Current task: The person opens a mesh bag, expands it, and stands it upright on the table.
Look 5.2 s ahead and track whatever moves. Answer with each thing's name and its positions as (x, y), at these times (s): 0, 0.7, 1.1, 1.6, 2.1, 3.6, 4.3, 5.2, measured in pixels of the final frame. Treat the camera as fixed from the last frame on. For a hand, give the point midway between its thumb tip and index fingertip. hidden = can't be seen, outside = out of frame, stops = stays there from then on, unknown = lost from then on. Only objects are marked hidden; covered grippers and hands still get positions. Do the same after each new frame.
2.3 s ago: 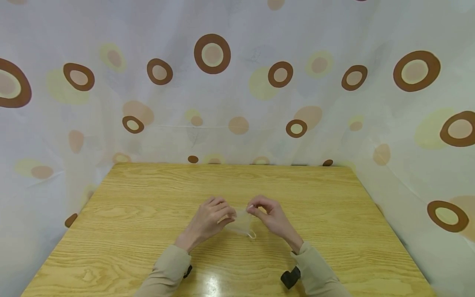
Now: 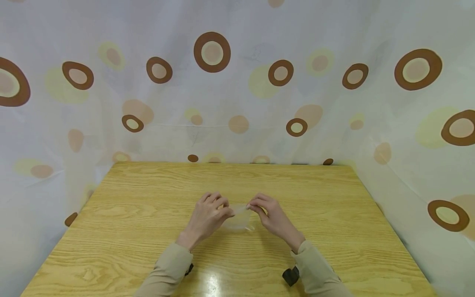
translucent white mesh drawstring bag: (238, 219) (239, 218) (240, 219) (241, 221) (240, 219) (239, 230) stops

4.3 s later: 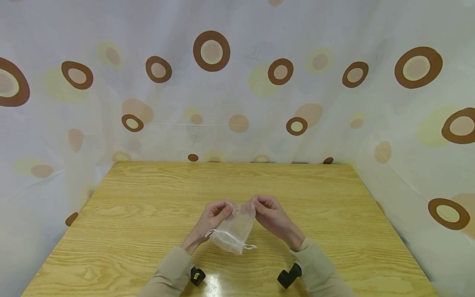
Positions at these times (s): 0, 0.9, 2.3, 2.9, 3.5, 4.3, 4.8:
left hand: (240, 208) (236, 206) (239, 210) (242, 213) (240, 205) (235, 203) (235, 195)

